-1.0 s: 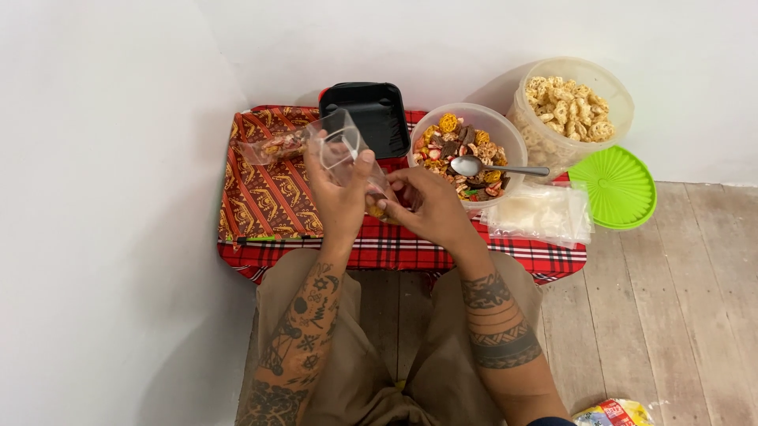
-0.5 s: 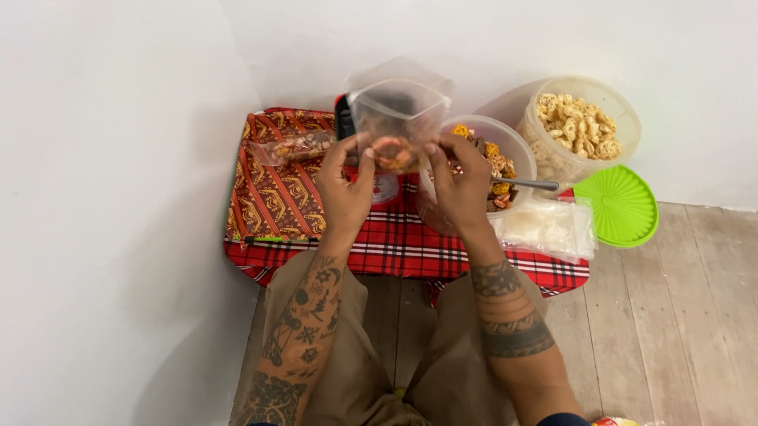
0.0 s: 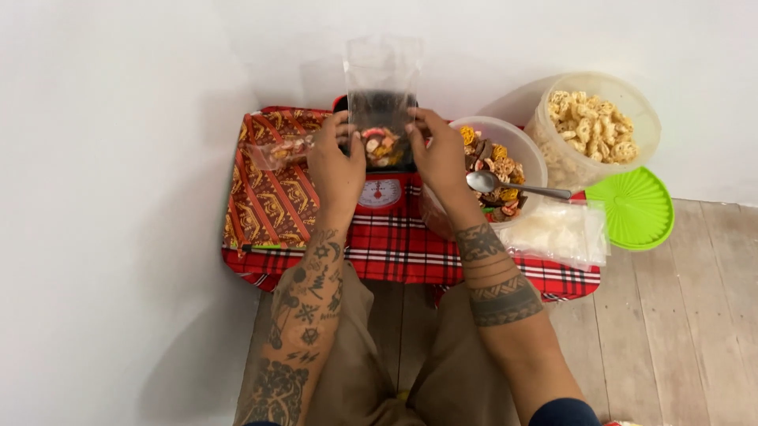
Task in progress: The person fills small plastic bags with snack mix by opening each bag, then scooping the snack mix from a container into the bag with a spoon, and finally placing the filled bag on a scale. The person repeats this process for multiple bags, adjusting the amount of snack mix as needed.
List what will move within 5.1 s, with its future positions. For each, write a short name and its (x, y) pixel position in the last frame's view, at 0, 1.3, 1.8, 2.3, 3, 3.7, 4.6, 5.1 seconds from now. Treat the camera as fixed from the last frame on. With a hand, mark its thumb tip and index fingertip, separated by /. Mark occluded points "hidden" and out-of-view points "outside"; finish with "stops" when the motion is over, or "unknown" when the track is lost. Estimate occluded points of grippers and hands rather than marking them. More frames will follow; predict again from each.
left hand: (354, 136)/(347, 114) (372, 166)/(376, 160) (375, 169)/(379, 161) stops
right hand: (409, 127)/(408, 111) (487, 134)/(481, 126) (486, 135)/(478, 129) (485, 136)/(476, 130) (482, 137)/(472, 132) stops

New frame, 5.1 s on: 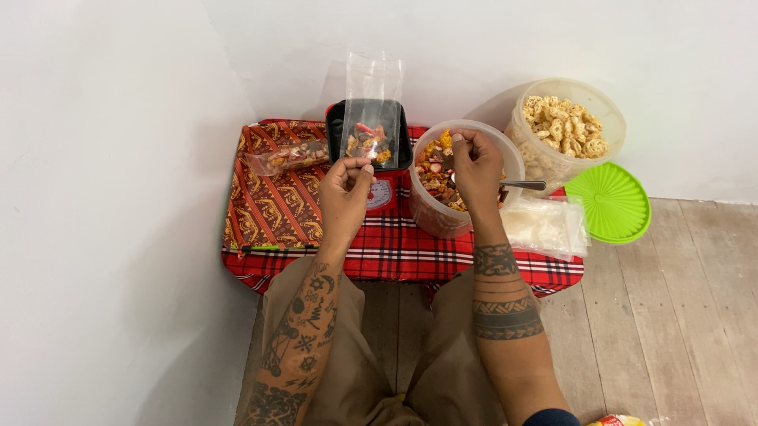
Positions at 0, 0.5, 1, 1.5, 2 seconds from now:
left hand: (368, 169)/(371, 163) (369, 170)/(371, 163) (351, 153)/(349, 141) (346, 149)/(340, 140) (335, 144)/(341, 137)
right hand: (460, 138)/(452, 132) (460, 138)/(451, 134) (401, 156)/(404, 144) (391, 155)/(399, 141) (395, 150)/(398, 137)

